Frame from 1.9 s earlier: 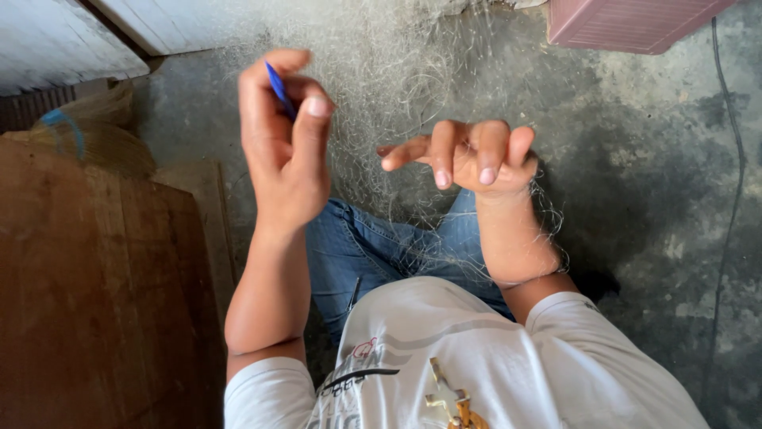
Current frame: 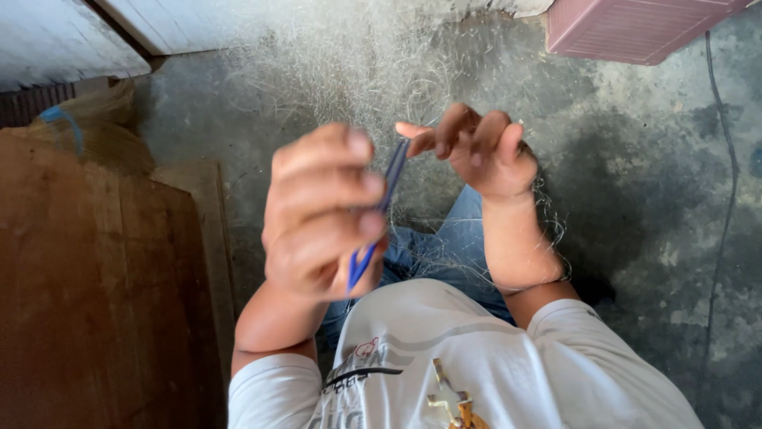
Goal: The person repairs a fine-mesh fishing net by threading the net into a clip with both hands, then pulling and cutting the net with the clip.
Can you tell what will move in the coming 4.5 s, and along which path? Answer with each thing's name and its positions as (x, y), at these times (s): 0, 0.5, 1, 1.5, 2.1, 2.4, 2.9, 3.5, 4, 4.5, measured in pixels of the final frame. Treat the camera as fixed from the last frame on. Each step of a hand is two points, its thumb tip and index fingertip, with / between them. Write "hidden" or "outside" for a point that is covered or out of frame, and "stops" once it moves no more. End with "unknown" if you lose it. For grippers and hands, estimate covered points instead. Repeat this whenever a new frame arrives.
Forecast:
blue plastic netting needle: (380, 214) (360, 145) (286, 141) (361, 114) (397, 103) (414, 99) (403, 82) (422, 90) (406, 101) (399, 98)
translucent fine-mesh fishing net: (369, 83) (360, 74) (358, 135) (429, 168) (458, 89) (402, 35) (380, 16) (377, 17) (365, 16) (362, 16)
left hand: (379, 249)/(383, 217) (351, 162)/(367, 143) (306, 149)/(311, 139) (392, 107)/(391, 73) (426, 104)/(426, 100) (443, 105)/(444, 97) (432, 85)/(433, 74) (461, 90)/(455, 78) (455, 100)/(444, 92) (433, 98)/(427, 102)
right hand: (511, 132)/(478, 162) (522, 130)/(484, 167) (511, 149)/(482, 172) (559, 80)/(559, 69) (591, 67)/(552, 38) (556, 86)/(544, 71) (579, 69)/(563, 71) (579, 78)/(557, 91) (578, 79)/(555, 93) (573, 67)/(547, 82)

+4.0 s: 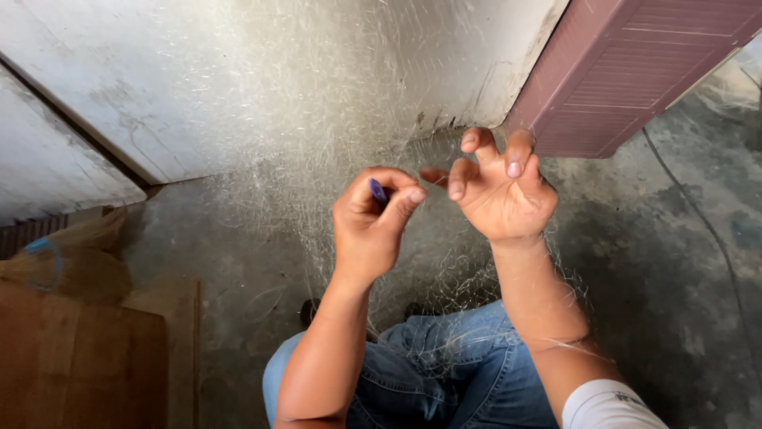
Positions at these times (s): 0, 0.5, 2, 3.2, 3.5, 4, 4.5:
blue plastic netting needle: (379, 193) (373, 192) (236, 326) (385, 187) (332, 210) (323, 328) (451, 314)
translucent fine-mesh fishing net: (333, 125) (332, 126) (327, 144) (401, 129) (410, 135) (400, 146) (390, 149)
left hand: (425, 188)/(414, 182) (405, 189)/(400, 193) (267, 306)/(287, 292) (411, 177)/(410, 176) (378, 193)/(374, 195) (341, 324)/(358, 293) outside
right hand: (535, 159)/(517, 173) (527, 150)/(507, 165) (502, 178)/(484, 190) (540, 146)/(523, 161) (522, 152)/(504, 166) (512, 156)/(501, 167) (503, 150)/(493, 163)

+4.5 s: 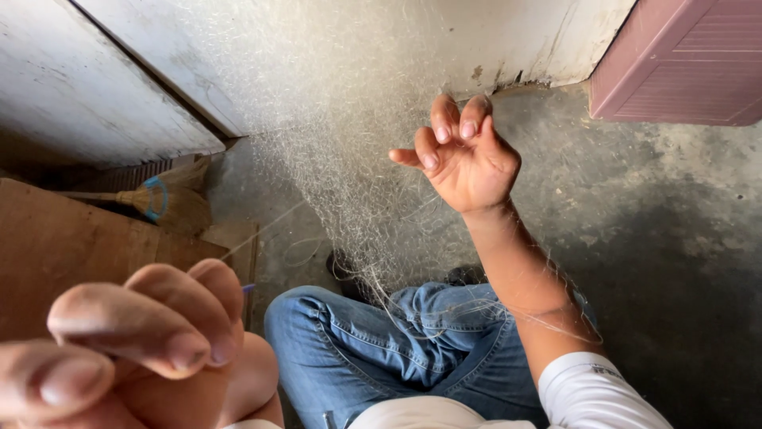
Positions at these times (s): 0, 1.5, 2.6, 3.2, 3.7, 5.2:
blue plastic netting needle: (246, 290) (152, 377) hidden (372, 252) (381, 176) (1, 350)
translucent fine-mesh fishing net: (351, 119) (351, 119) (353, 124) (347, 126) (335, 104) (320, 119)
left hand: (63, 408)/(103, 391) (164, 388)/(167, 341) outside/(232, 409) (352, 253)/(370, 253) (375, 175)/(368, 170) (49, 353)/(73, 347)
right hand: (482, 122)/(467, 138) (548, 135)/(475, 134) (454, 155)/(458, 141) (447, 159)/(458, 147) (430, 188)/(445, 177) (498, 169)/(460, 168)

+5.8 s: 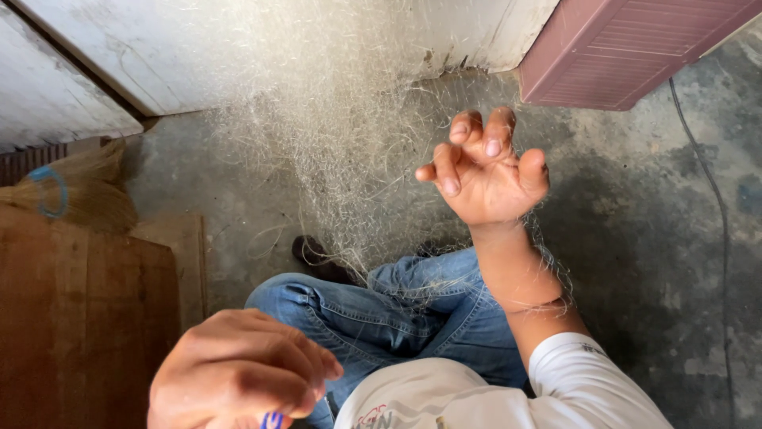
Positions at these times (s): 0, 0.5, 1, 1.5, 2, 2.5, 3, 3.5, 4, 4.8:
blue plastic netting needle: (273, 418) (348, 131) (408, 135) (415, 138) (429, 149) (452, 167) (241, 338) (355, 401) (348, 418) (315, 215)
translucent fine-mesh fishing net: (333, 107) (353, 91) (359, 83) (360, 81) (369, 69) (366, 83) (346, 104) (342, 106) (340, 104) (351, 102)
left hand: (272, 419)/(298, 406) (339, 128)/(339, 117) (399, 130)/(393, 124) (406, 137)/(395, 132) (411, 149)/(420, 142) (442, 167)/(446, 153) (248, 289)/(243, 244) (235, 425)/(256, 376) outside (312, 242)/(306, 169)
right hand: (534, 153)/(495, 156) (524, 173)/(489, 167) (506, 186)/(479, 171) (503, 192)/(482, 173) (529, 177)/(485, 167) (533, 160)/(448, 142) (517, 137)/(450, 137) (480, 131)/(456, 132) (432, 126)/(461, 128) (432, 111)/(451, 126)

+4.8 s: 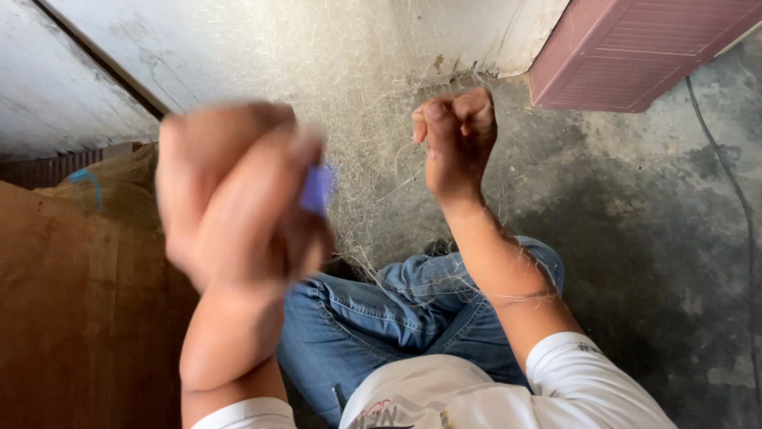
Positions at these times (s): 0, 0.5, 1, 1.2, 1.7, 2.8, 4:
blue plastic netting needle: (314, 188) (386, 139) (388, 133) (390, 132) (387, 125) (269, 323) (443, 336)
left hand: (311, 210)/(307, 147) (379, 143)/(373, 136) (379, 138)/(376, 133) (381, 136)/(379, 130) (378, 129)/(377, 125) (291, 316)/(286, 303) (425, 327)/(449, 320)
right hand: (434, 108)/(453, 122) (441, 114)/(463, 129) (439, 122)/(457, 136) (440, 122)/(457, 137) (441, 125)/(457, 139) (432, 120)/(449, 132) (464, 155)/(473, 135)

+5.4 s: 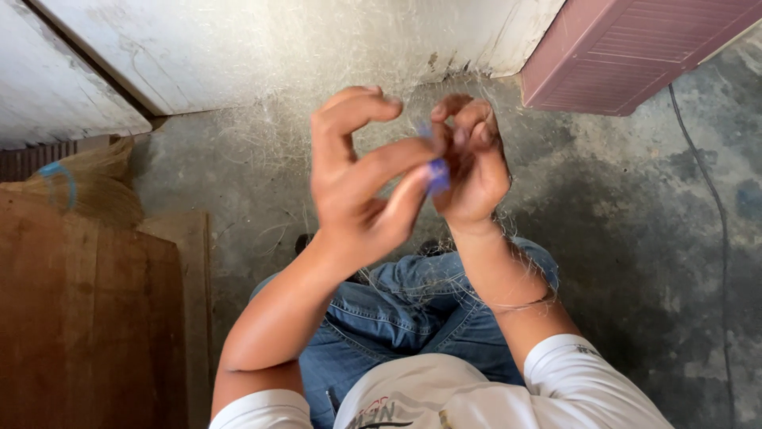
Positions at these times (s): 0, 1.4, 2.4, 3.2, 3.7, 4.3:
blue plastic netting needle: (435, 169) (378, 131) (452, 197) (360, 270) (455, 315) (416, 132)
translucent fine-mesh fishing net: (355, 74) (356, 81) (351, 99) (355, 112) (348, 114) (355, 94)
left hand: (428, 158)/(433, 147) (360, 136)/(372, 119) (441, 224)/(461, 220) (357, 280)/(372, 274) (435, 317)/(449, 306) (404, 142)/(407, 132)
right hand: (480, 126)/(462, 142) (453, 109)/(470, 129) (443, 120)/(462, 132) (442, 130)/(480, 135) (430, 148)/(472, 146) (453, 116)/(473, 138)

